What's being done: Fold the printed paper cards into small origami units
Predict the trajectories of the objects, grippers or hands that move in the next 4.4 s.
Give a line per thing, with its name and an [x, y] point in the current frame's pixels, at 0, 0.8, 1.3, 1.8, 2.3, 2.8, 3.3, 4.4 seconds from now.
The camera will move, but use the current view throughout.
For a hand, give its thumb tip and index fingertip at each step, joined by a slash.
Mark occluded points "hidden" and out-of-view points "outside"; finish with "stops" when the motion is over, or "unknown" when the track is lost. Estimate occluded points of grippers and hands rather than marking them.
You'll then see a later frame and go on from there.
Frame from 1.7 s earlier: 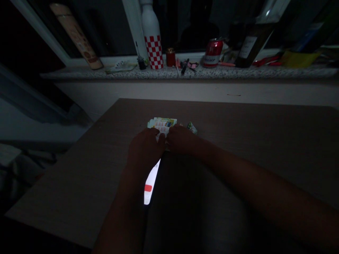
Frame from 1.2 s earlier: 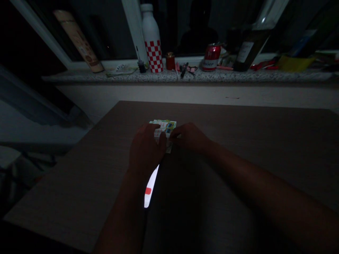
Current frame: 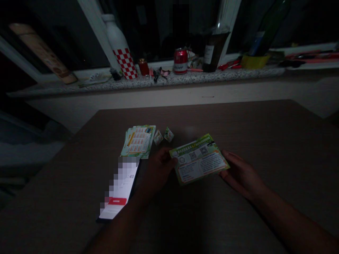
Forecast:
green printed paper card: [199, 159] [194, 172] [200, 176] [202, 177] stops
left hand: [177, 159]/[178, 154] [185, 166]/[186, 159] [194, 170]/[190, 163] [196, 172]/[191, 164] [194, 172]/[188, 164] [193, 171]/[178, 170] [193, 171]/[178, 171] [193, 171]/[181, 171]
right hand: [221, 151]/[216, 154] [208, 176]/[201, 151] [201, 174]/[203, 150] [205, 171]/[207, 152] stops

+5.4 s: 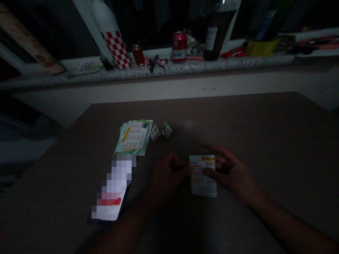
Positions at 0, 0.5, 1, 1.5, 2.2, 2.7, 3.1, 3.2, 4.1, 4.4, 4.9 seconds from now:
green printed paper card: [203, 176] [201, 175] [195, 174] [193, 175] [194, 175] [193, 173] [196, 160] [201, 162] [203, 172] [209, 181] [207, 186]
left hand: [193, 169]/[179, 169] [190, 167]/[174, 167] [185, 167]/[174, 165] [180, 166]/[175, 167] [180, 167]/[176, 166] [180, 165]/[176, 165] [181, 161]/[171, 171] [183, 164]/[174, 176] [204, 192]/[206, 193] [202, 179]/[200, 178] [201, 175]/[199, 175]
right hand: [205, 169]/[207, 149] [205, 170]/[207, 149] [207, 166]/[208, 148] [203, 171]/[199, 160] [208, 180]/[201, 158] [209, 193]/[199, 156] [211, 166]/[204, 160] [213, 162]/[205, 161] [208, 174]/[202, 161] [208, 173]/[201, 162] [206, 174]/[197, 169]

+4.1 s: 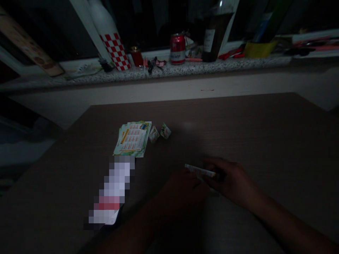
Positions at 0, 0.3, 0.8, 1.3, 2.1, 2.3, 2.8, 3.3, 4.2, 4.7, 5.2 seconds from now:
green printed paper card: [202, 174] [208, 183] [206, 188] [202, 187] [204, 180] [203, 185] [204, 181] [204, 179] [201, 176] [201, 172] [201, 172]
left hand: [203, 195]/[205, 195] [201, 181]/[199, 181] [200, 177]/[198, 177] [192, 170]/[191, 171] [195, 174]/[194, 174] [200, 177]/[198, 179] [198, 178]/[197, 183] [197, 176]/[196, 179] [190, 172]/[190, 174] [182, 162]/[182, 164] [183, 160]/[185, 163]
right hand: [208, 176]/[201, 163] [207, 175]/[200, 164] [205, 177]/[196, 171] [204, 174]/[202, 178] [207, 173]/[204, 171] [206, 175]/[206, 176] [213, 169]/[215, 172] [211, 169]/[209, 166] [214, 169]/[213, 171] [218, 167]/[219, 172] [220, 170]/[219, 173]

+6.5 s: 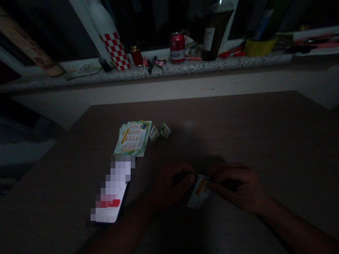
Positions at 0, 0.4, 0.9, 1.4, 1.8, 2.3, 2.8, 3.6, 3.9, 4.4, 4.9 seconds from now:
green printed paper card: [199, 191] [199, 188] [201, 177] [200, 177] [200, 177] [200, 175] [199, 179] [199, 177] [198, 177] [198, 176] [198, 174]
left hand: [194, 176]/[196, 182] [202, 178]/[203, 180] [198, 172]/[200, 172] [197, 172]/[199, 173] [197, 173]/[198, 174] [196, 175]/[200, 175] [194, 175]/[198, 174] [194, 173]/[196, 174] [192, 171]/[195, 174] [192, 169]/[193, 172] [191, 168]/[192, 170]
right hand: [210, 186]/[213, 190] [208, 184]/[210, 186] [209, 176]/[205, 170] [209, 176]/[205, 171] [209, 176]/[205, 171] [211, 177]/[207, 175] [208, 177]/[204, 169] [210, 175]/[205, 176] [208, 176]/[204, 173] [208, 173]/[205, 174] [207, 173]/[204, 175]

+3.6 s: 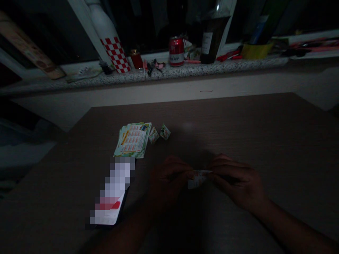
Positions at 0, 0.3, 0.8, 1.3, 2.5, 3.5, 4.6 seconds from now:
green printed paper card: [198, 179] [197, 178] [197, 177] [197, 175] [193, 168] [194, 175] [198, 167]
left hand: [193, 174]/[195, 175] [191, 173]/[194, 175] [191, 171]/[192, 173] [190, 169]/[191, 172] [183, 164]/[185, 167] [187, 165]/[187, 169] [190, 171]/[186, 167]

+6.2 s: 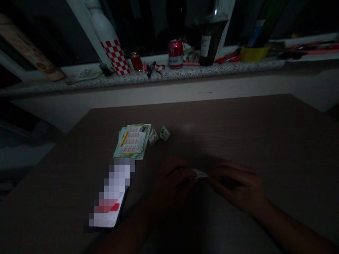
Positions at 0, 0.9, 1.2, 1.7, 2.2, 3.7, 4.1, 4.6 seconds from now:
green printed paper card: [200, 174] [203, 177] [205, 179] stops
left hand: [194, 180]/[197, 178] [198, 182]/[199, 182] [200, 183]/[200, 183] [200, 184]/[200, 183] [202, 192]/[205, 193] [203, 192]/[204, 193] [203, 195]/[204, 197] [199, 191]/[203, 191]
right hand: [209, 177]/[208, 178] [215, 182]/[216, 188] [216, 183]/[219, 189] [217, 183]/[219, 191] [210, 190]/[210, 199] [212, 191]/[212, 198] [210, 191]/[213, 199] [215, 183]/[219, 192]

